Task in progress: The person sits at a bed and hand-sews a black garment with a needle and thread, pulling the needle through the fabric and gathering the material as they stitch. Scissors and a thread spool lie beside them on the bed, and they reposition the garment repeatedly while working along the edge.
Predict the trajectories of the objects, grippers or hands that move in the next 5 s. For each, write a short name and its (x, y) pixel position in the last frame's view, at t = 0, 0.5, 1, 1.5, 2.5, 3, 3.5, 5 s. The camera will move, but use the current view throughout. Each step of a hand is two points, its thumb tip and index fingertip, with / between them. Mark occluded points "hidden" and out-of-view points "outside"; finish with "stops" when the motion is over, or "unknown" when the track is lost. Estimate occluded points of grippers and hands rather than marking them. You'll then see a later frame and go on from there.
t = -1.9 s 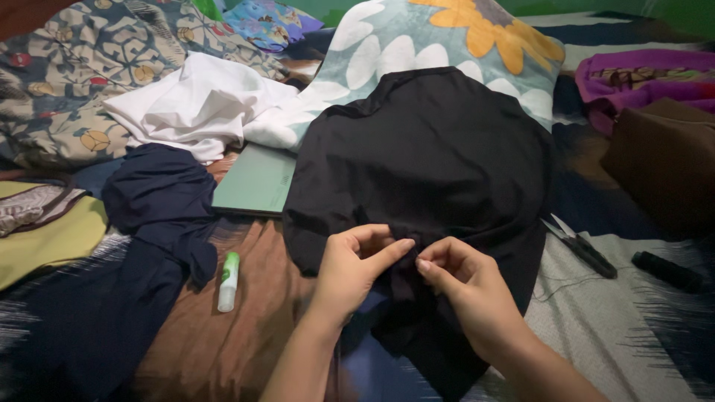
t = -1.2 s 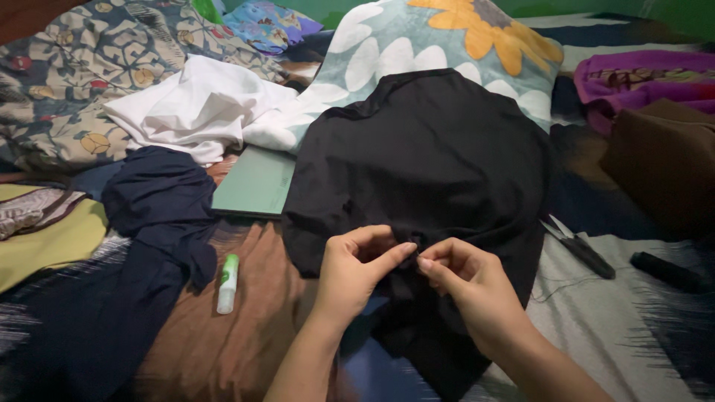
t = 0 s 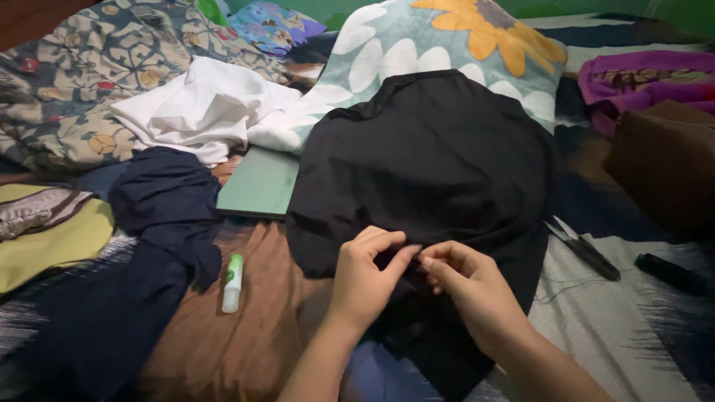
sewing needle with thread: (419, 258) (416, 258) hidden hidden hidden hidden hidden (373, 221)
left hand: (413, 248)/(404, 236) (410, 250)/(401, 236) (420, 247)/(409, 239) (410, 237)/(406, 242) (403, 241)/(399, 255) (410, 248)/(410, 256) (401, 232)/(401, 247) (366, 213)/(364, 225)
right hand: (425, 261)/(418, 262) (421, 266)/(417, 267) (426, 262)/(424, 264) (415, 272)/(415, 268) (421, 269)/(419, 266) (423, 267)/(419, 264) (416, 270)/(415, 267) (420, 302)/(421, 304)

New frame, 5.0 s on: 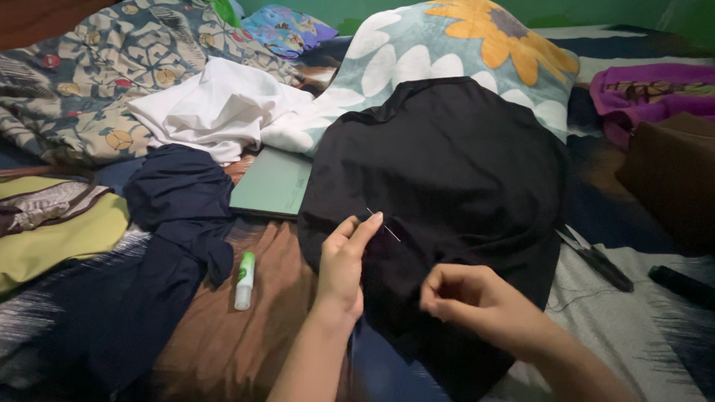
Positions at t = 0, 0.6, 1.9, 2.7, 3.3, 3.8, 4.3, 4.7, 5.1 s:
sewing needle with thread: (383, 224) (377, 222) (408, 223) (421, 267) (421, 248) (420, 231) (454, 217) (457, 217) (442, 221)
left hand: (376, 216)/(374, 228) (368, 217)/(370, 222) (411, 234)/(415, 240) (420, 246)/(399, 269) (410, 251)/(412, 250) (412, 249)/(414, 245) (419, 257)/(419, 252) (425, 264)/(423, 259) (425, 251)/(421, 251)
right hand: (428, 307)/(429, 308) (567, 302)/(574, 325) (455, 256)/(443, 237) (428, 242)/(424, 249) (427, 227)/(426, 230) (426, 232)/(422, 235) (462, 213)/(458, 220) (467, 209)/(463, 215) (451, 219)/(446, 221)

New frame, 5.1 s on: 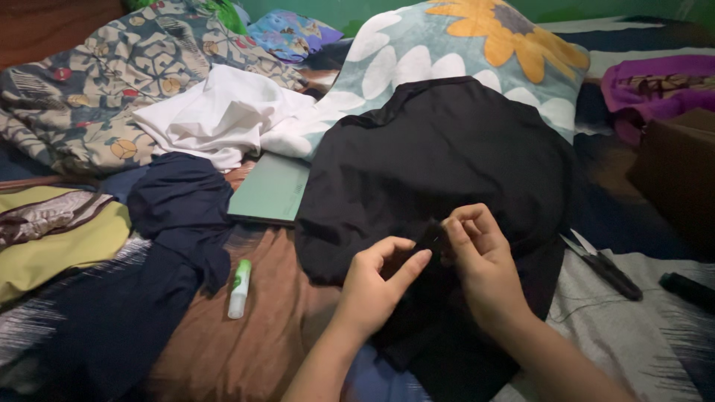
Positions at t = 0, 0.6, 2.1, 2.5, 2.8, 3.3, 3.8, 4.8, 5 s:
sewing needle with thread: (442, 224) (442, 225) hidden (368, 232) (359, 229) (357, 229) (358, 231) hidden hidden
left hand: (425, 256)/(421, 255) (420, 254)/(421, 256) (378, 235)/(385, 243) (349, 216)/(363, 238) (317, 210)/(349, 227) (317, 213)/(351, 230) (319, 213)/(351, 227) (355, 222)/(383, 239) (354, 223)/(383, 241)
right hand: (451, 222)/(447, 225) (432, 241)/(430, 242) (466, 215)/(462, 224) (419, 269)/(438, 279) (425, 269)/(468, 281) (519, 195)/(469, 204) (470, 215)/(481, 259) (415, 274)/(408, 257) (417, 273)/(411, 261)

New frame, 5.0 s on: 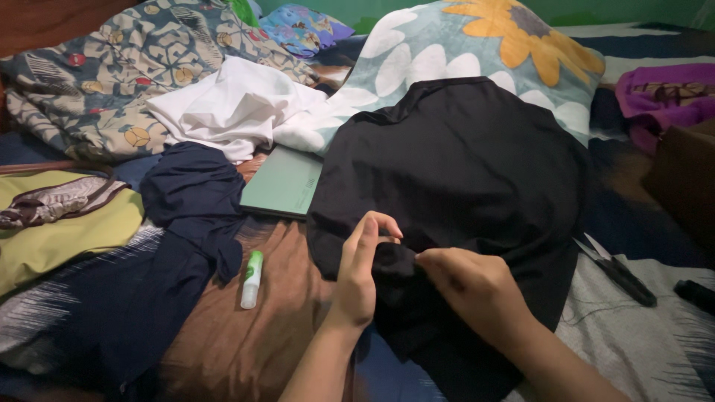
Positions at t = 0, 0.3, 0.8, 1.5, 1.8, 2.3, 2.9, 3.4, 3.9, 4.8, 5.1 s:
left hand: (366, 219)/(393, 239) (360, 216)/(389, 237) (360, 217)/(389, 236) (364, 218)/(394, 238) (387, 219)/(393, 214) (406, 232)/(407, 205) (393, 221)/(402, 207) (403, 231)/(397, 206) (386, 223)/(386, 207) (416, 243)/(418, 219) (415, 244)/(417, 217)
right hand: (426, 272)/(420, 259) (480, 223)/(481, 233) (516, 212)/(514, 197) (435, 258)/(434, 250) (450, 241)/(451, 239) (430, 273)/(461, 265) (409, 319)/(415, 279) (418, 314)/(393, 288) (403, 337)/(391, 311) (440, 264)/(439, 263) (443, 259)/(448, 258)

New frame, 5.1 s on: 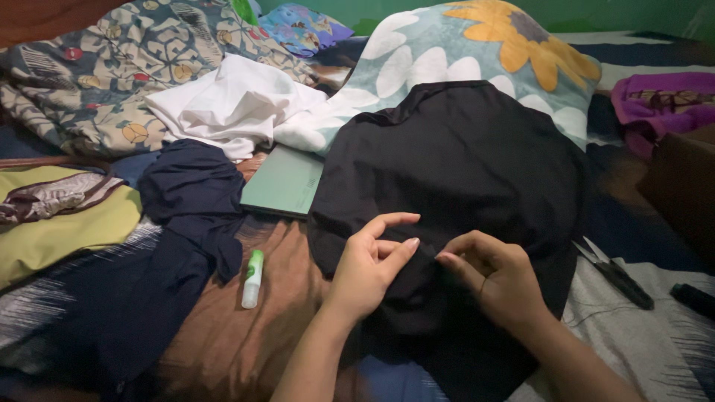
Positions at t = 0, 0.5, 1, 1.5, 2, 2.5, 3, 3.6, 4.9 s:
left hand: (415, 245)/(417, 219) (387, 222)/(396, 208) (400, 225)/(414, 220) (382, 218)/(410, 201) (374, 219)/(390, 188) (378, 225)/(372, 224) (367, 213)/(373, 198) (356, 210)/(346, 189) (404, 239)/(358, 191)
right hand: (442, 261)/(448, 259) (418, 313)/(422, 308) (454, 249)/(457, 261) (441, 257)/(468, 249) (432, 270)/(451, 269) (428, 303)/(442, 299) (433, 319)/(448, 318) (444, 345)/(463, 340) (441, 280)/(455, 269)

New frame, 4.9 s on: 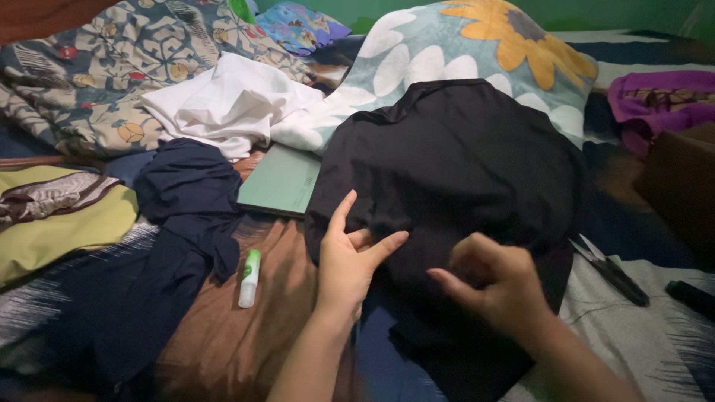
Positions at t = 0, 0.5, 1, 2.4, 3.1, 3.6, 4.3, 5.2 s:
left hand: (402, 237)/(356, 190) (420, 250)/(406, 197) (426, 250)/(410, 207) (396, 298)/(442, 232) (391, 270)/(409, 208) (402, 286)/(401, 240) (412, 268)/(397, 257) (411, 268)/(400, 226)
right hand: (438, 279)/(453, 267) (432, 263)/(449, 255) (447, 254)/(453, 253) (462, 258)/(455, 246) (486, 219)/(485, 235) (490, 212)/(498, 226) (496, 207)/(506, 225) (505, 202)/(517, 225)

